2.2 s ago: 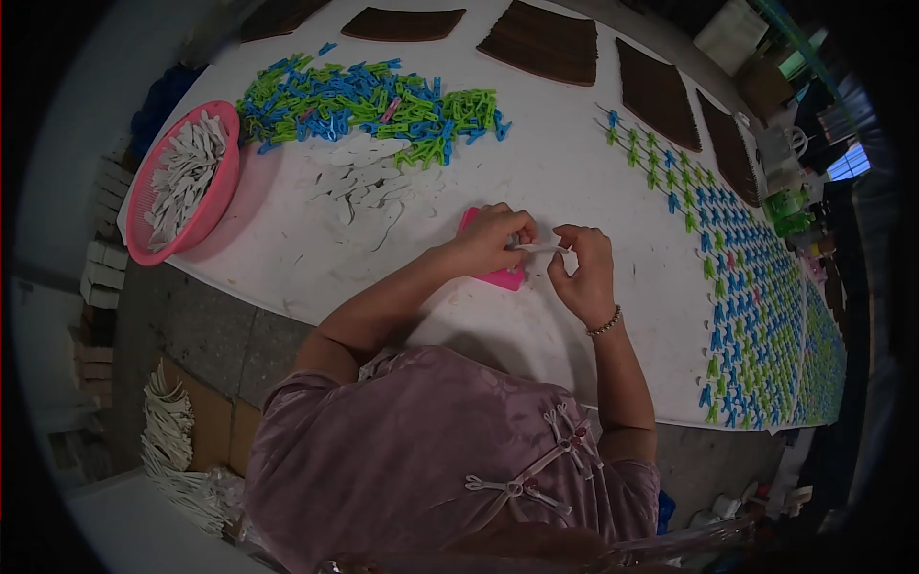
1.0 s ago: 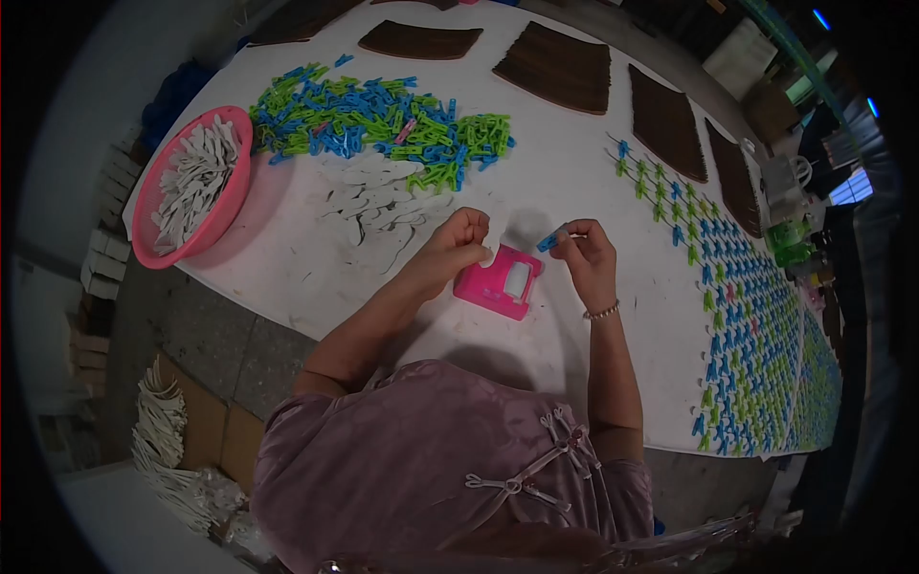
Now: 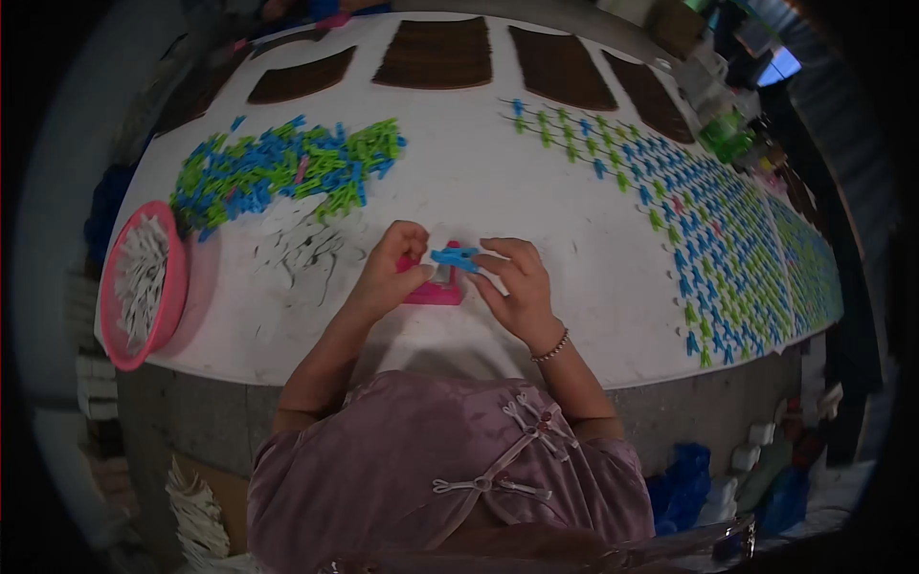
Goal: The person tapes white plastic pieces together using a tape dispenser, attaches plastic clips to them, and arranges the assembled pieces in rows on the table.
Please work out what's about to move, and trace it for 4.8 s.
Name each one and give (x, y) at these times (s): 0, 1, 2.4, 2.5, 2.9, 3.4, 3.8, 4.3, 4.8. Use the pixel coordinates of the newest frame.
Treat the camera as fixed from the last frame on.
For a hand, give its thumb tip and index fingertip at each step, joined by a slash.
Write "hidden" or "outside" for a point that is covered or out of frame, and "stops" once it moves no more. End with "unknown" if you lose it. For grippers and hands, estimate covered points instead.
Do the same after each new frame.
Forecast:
blue plastic clip: (455, 257) (634, 205) stops
white plastic strip: (442, 264) (624, 201) stops
white plastic strip: hidden (317, 236) (383, 219) (403, 223) (425, 248) (422, 260) (437, 261) (451, 257) (447, 246)
left hand: (432, 276)/(430, 243) (321, 249)/(313, 230) (374, 218)/(369, 196) (392, 222)/(388, 200) (409, 243)/(409, 229) (400, 257)/(402, 249) (413, 266)/(412, 260) (426, 266)/(424, 261) (438, 264)/(432, 257)
right hand: (480, 271)/(483, 248) (637, 210)/(642, 213) (472, 245)/(473, 234) (456, 250)/(457, 242) (444, 262)/(443, 253) (436, 264)/(434, 256) (459, 267)/(453, 258) (469, 260)/(462, 250) (447, 263)/(447, 235)

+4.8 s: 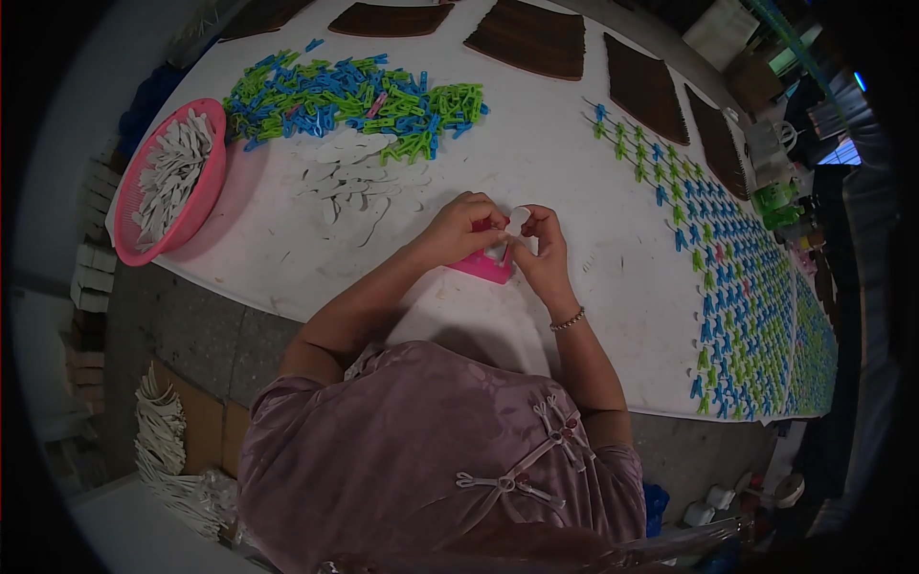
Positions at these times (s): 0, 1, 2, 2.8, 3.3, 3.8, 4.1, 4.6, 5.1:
blue plastic clip: hidden hidden (445, 152) (501, 229) (497, 256) (561, 252) (680, 289) (697, 286) (698, 285)
white plastic strip: (515, 224) (503, 241) (421, 223) (457, 224) (483, 243) (541, 253) (671, 275) (692, 278) (693, 277)
left hand: (501, 239)/(498, 231) (483, 240)/(487, 226) (429, 236)/(422, 211) (456, 244)/(456, 216) (471, 262)/(478, 228) (488, 247)/(486, 207) (411, 234)/(409, 214) (385, 241)/(383, 225) (386, 239)/(383, 225)
right hand: (510, 240)/(519, 212) (520, 256)/(523, 234) (449, 153)/(460, 165) (519, 251)/(530, 240) (513, 276)/(524, 256) (567, 276)/(576, 265) (683, 301)/(685, 301) (700, 293)/(702, 297) (700, 292)/(703, 296)

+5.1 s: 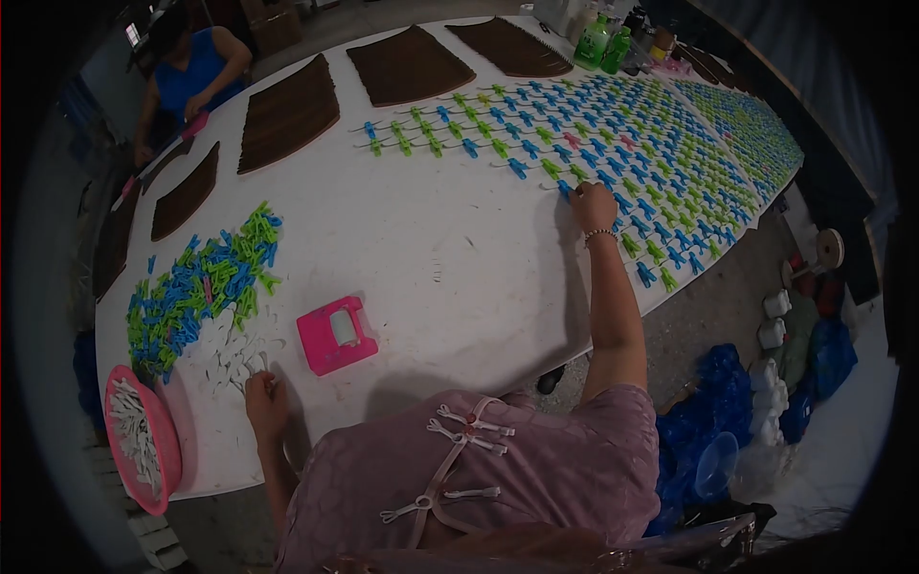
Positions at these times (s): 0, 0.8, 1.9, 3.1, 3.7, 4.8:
blue plastic clip: (566, 189) (514, 166) (564, 191) stops
white plastic strip: (554, 188) (505, 167) (552, 186) stops
white plastic strip: (263, 363) (252, 380) (310, 321) (333, 327) (337, 310) (336, 327)
left hand: (279, 384)/(269, 376) (266, 394)/(257, 391) (288, 332)/(291, 325) (315, 339)/(308, 336) (336, 334)/(329, 329) (321, 339)/(311, 329)
right hand: (572, 194)/(579, 194) (525, 170)/(524, 171) (336, 320)/(327, 314) (358, 325)/(345, 319) (341, 321)/(326, 300) (361, 325)/(346, 309)

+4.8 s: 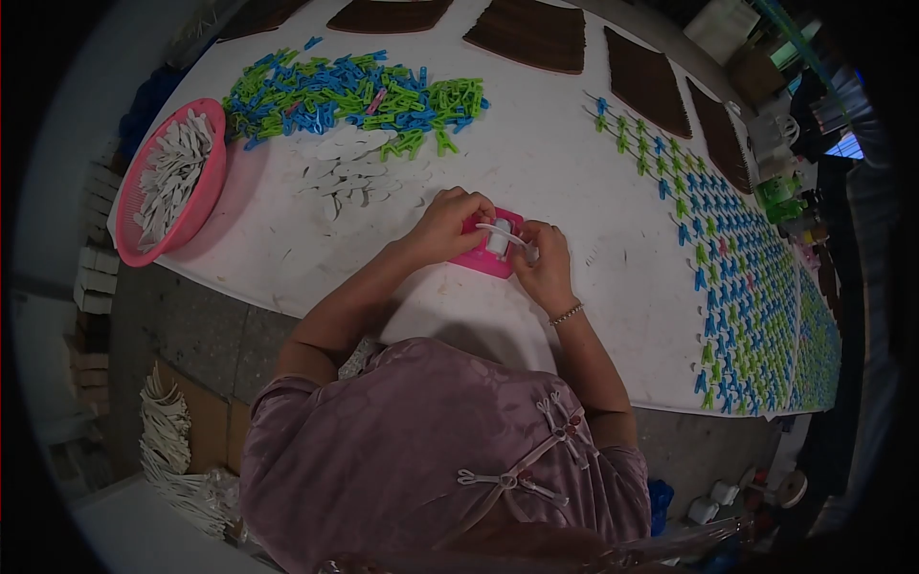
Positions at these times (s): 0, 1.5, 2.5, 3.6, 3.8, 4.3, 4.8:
green plastic clip: hidden (490, 164) (509, 249) (699, 305) stops
white plastic strip: (504, 234) (439, 218) (486, 237) (693, 296) stops
white plastic strip: hidden hidden hidden (385, 164) (385, 164) (394, 189) (417, 160)
left hand: (486, 233)/(487, 217) (431, 227)/(421, 208) (480, 264)/(482, 235) (387, 199)/(394, 176) (387, 198)/(393, 178) (386, 196)/(389, 179) (405, 148)/(405, 134)
right hand: (521, 250)/(524, 227) (498, 176)/(503, 157) (529, 262)/(542, 246) (702, 313)/(704, 318) (703, 312)/(705, 318) (703, 306)/(714, 310) (595, 235)/(605, 227)

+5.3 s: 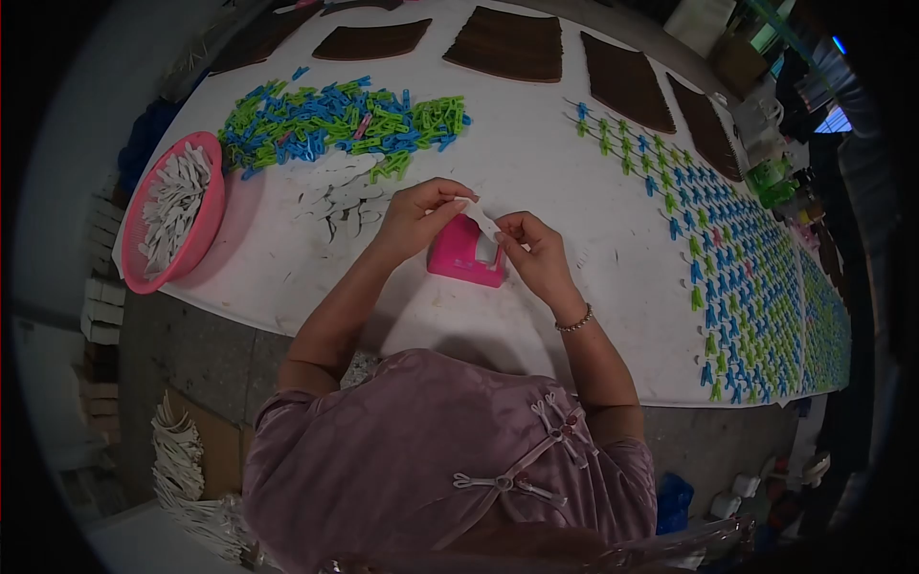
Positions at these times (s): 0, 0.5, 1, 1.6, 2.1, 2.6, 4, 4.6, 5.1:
blue plastic clip: hidden hidden hidden hidden hidden hidden (442, 141) (497, 221) (494, 241)
white plastic strip: (481, 218) (478, 236) (494, 243) (512, 228) (487, 235) (490, 243) (427, 219) (456, 220) (477, 234)
left hand: (458, 202)/(466, 194) (455, 227)/(460, 221) (469, 239)/(466, 233) (495, 247)/(491, 239) (476, 240)/(479, 223) (472, 242)/(473, 228) (428, 227)/(417, 209) (453, 238)/(443, 217) (470, 255)/(470, 229)
right hand: (497, 238)/(498, 225) (490, 242)/(488, 233) (513, 255)/(509, 243) (514, 236)/(522, 208) (488, 244)/(490, 219) (507, 255)/(507, 231) (450, 141)/(440, 125) (514, 231)/(515, 215) (511, 253)/(512, 232)

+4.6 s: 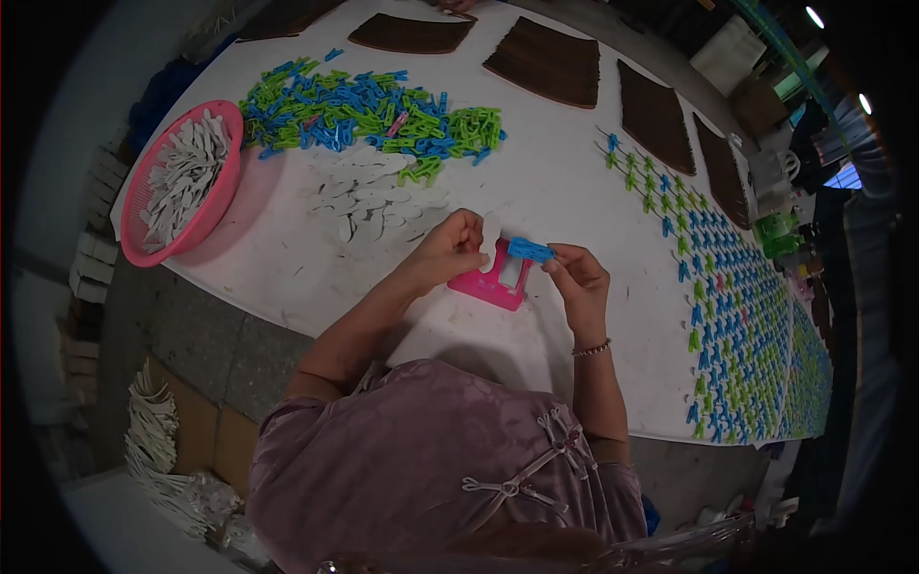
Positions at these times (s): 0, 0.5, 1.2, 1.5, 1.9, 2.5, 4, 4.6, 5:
blue plastic clip: (530, 250) (525, 270) (660, 332) (691, 371) stops
white plastic strip: (490, 243) (508, 259) (639, 314) (681, 360) stops
white plastic strip: hidden hidden hidden hidden (410, 207) (411, 197) (519, 268) (542, 266) (533, 263)
left hand: (486, 261)/(478, 238) (501, 281)/(504, 255) (444, 232)/(447, 211) (410, 228)/(412, 207) (413, 233)/(413, 220) (402, 208)/(403, 204) (492, 262)/(492, 254) (517, 273)/(517, 265) (514, 272)/(512, 259)
right hand: (547, 263)/(549, 247) (542, 285)/(545, 264) (661, 348)/(669, 347) (692, 380)/(695, 381) (693, 377)/(696, 378) (698, 367)/(707, 368) (535, 282)/(532, 270) (554, 272)/(554, 254) (522, 275)/(527, 250)

